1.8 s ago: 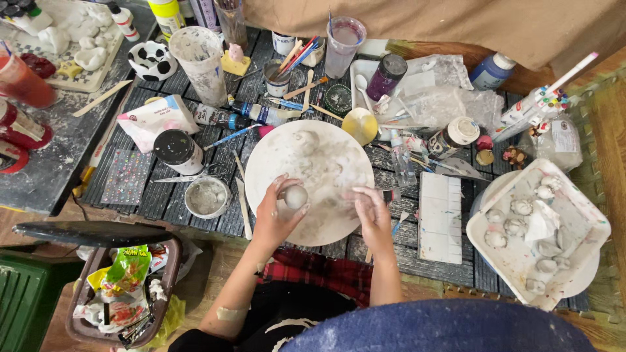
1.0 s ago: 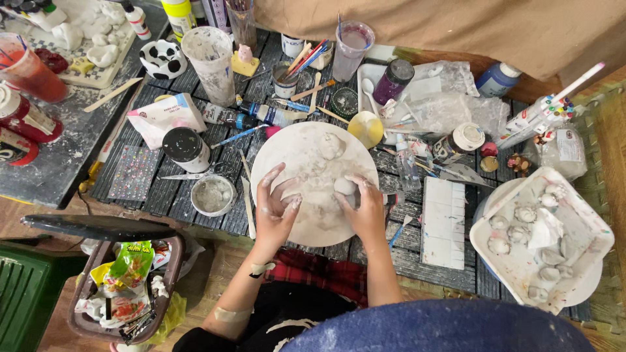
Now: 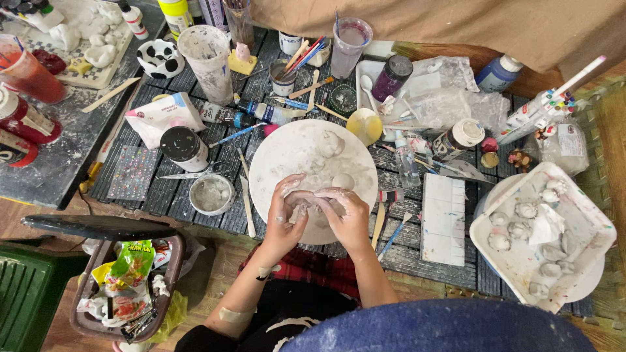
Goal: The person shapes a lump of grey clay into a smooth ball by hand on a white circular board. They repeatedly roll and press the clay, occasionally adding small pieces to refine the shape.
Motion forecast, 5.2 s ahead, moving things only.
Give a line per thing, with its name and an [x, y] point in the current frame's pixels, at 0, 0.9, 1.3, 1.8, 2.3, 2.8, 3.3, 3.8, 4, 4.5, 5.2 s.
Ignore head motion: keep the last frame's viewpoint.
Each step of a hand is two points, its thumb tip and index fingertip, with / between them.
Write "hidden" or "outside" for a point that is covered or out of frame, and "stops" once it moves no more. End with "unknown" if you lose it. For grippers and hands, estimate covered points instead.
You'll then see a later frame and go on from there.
smooth grey clay ball: [342, 182] [342, 182] [342, 182] [342, 182] [342, 182] [334, 189] [349, 184] [352, 181] [371, 176] [328, 211] [338, 226]
rough grey clay lump: [331, 144] [331, 144] [322, 145] [338, 143] [340, 144] [336, 147] [309, 150] [309, 160] stops
left hand: [306, 210]/[298, 180] [297, 217]/[290, 219] [292, 212]/[291, 214] [290, 206]/[292, 203] [298, 207]/[304, 213] [342, 158]/[340, 130] [310, 160]/[305, 145] [289, 180]/[277, 168] [289, 202]/[285, 189] [307, 187]/[335, 186] [308, 247]/[327, 191]
right hand: [319, 200]/[320, 193] [341, 132]/[338, 115] [321, 136]/[320, 128] [335, 129]/[337, 126] [364, 123]/[362, 106] [318, 185]/[322, 176] [332, 176]/[339, 166] [336, 175]/[342, 164] [352, 167]/[362, 156] [407, 230]/[372, 194] [358, 198]/[334, 187]

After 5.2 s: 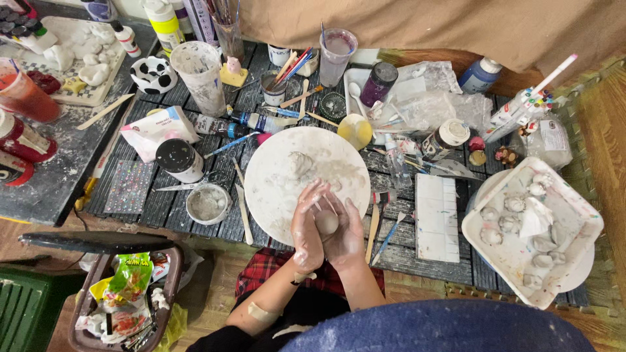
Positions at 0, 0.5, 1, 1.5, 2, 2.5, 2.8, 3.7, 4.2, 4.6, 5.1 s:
smooth grey clay ball: [327, 222] [323, 229] [330, 235] [324, 241] [315, 218] [307, 201] [321, 205] [323, 204] [319, 206] [321, 204] [317, 211]
left hand: [302, 248]/[319, 192] [300, 210]/[329, 182] [303, 210]/[325, 177] [307, 201]/[336, 179] [311, 210]/[328, 189] [322, 215]/[304, 190] [318, 222]/[318, 194] [327, 224]/[322, 192] [331, 237]/[323, 196] [334, 232]/[322, 189] [329, 240]/[320, 202]
right hand: [351, 199]/[326, 189] [323, 206]/[341, 173] [328, 237]/[357, 181] [311, 252]/[338, 211] [292, 288]/[306, 235] [330, 203]/[315, 190] [328, 208]/[315, 201] [340, 198]/[312, 199] [336, 204]/[309, 199] [338, 198]/[309, 202] [332, 211]/[314, 200]

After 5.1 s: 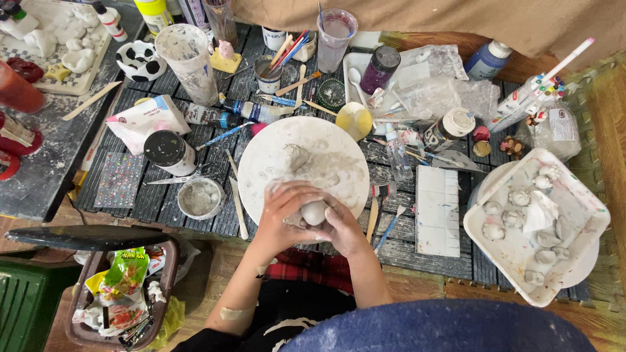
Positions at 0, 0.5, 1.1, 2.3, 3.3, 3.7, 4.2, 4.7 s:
smooth grey clay ball: [313, 211] [318, 210] [297, 205] [322, 224] [335, 230] [331, 215] [319, 203] [310, 213]
left hand: [327, 239]/[317, 200] [328, 232]/[324, 193] [291, 206]/[303, 186] [341, 237]/[334, 202] [357, 235]/[348, 203] [337, 238]/[329, 198] [326, 224]/[321, 186] [327, 228]/[315, 199]
right hand: [330, 208]/[312, 196] [338, 214]/[319, 195] [325, 213]/[321, 192] [338, 197]/[319, 178] [352, 199]/[321, 176] [357, 192]/[328, 173] [329, 209]/[318, 190] [336, 211]/[315, 199]

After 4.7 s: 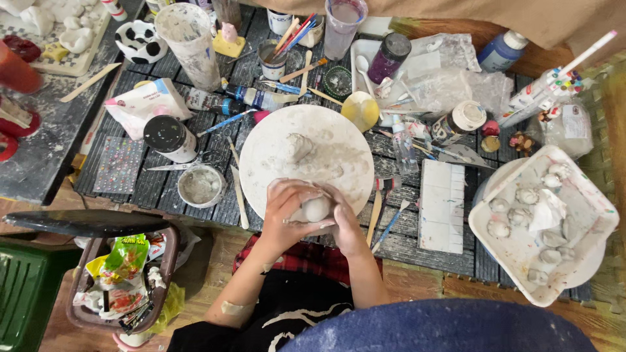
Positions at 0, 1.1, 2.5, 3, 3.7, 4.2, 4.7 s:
smooth grey clay ball: [314, 207] [322, 206] [323, 223] [319, 221] [315, 219] hidden hidden
left hand: [331, 224]/[319, 194] [330, 223]/[312, 179] [292, 212]/[312, 173] [294, 213]/[326, 168] [276, 189]/[307, 159] [288, 191]/[312, 158] [316, 200]/[342, 171]
right hand: [340, 206]/[320, 193] [338, 211]/[324, 190] [301, 236]/[309, 185] [275, 281]/[286, 236] [308, 239]/[317, 184] [297, 254]/[303, 209] [291, 266]/[299, 209]

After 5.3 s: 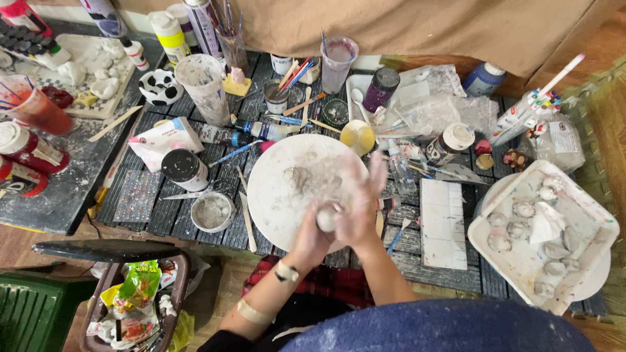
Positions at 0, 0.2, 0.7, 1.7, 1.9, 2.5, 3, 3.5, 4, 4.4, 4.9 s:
smooth grey clay ball: [328, 218] [315, 195] [329, 197] [332, 207] [330, 208] [334, 203] [337, 202] [340, 204] [344, 206] [342, 207] [346, 213]
left hand: [315, 202]/[335, 203] [299, 183]/[320, 184] [316, 205]/[313, 175] [343, 220]/[329, 194] [341, 218]/[331, 191] [338, 218]/[331, 188] [341, 220]/[327, 185] [346, 223]/[313, 176] [348, 230]/[324, 180] [342, 223]/[344, 195] [319, 217]/[331, 191]
right hand: [336, 204]/[352, 163] [353, 194]/[362, 174] [334, 205]/[333, 185] [326, 220]/[338, 192] [331, 221]/[345, 187] [330, 215]/[345, 196] [338, 172]/[346, 154] [326, 172]/[335, 153] [356, 181]/[362, 159] [343, 220]/[351, 199] [331, 226]/[350, 205]

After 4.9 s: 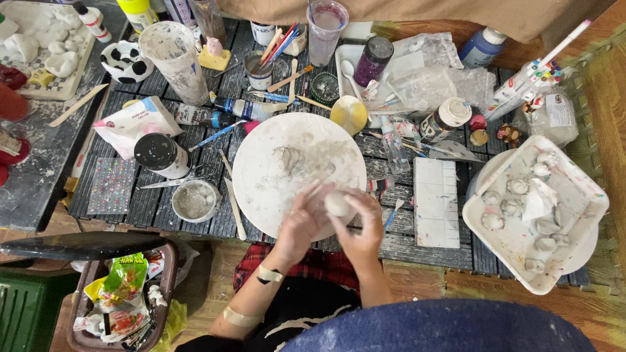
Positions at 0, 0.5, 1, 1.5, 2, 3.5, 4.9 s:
smooth grey clay ball: [336, 203] [308, 224] [313, 217] [318, 211] [342, 215] [343, 203] [330, 210]
left hand: [308, 211]/[320, 180] [303, 202]/[325, 188] [262, 266]/[270, 216] [321, 201]/[330, 205] [343, 237]/[348, 212] [330, 222]/[319, 202] [332, 226]/[324, 194]
right hand: [321, 218]/[341, 196] [295, 221]/[300, 192] [281, 255]/[282, 205] [351, 212]/[357, 191] [362, 200]/[343, 202] [372, 190]/[339, 178] [342, 206]/[328, 186]

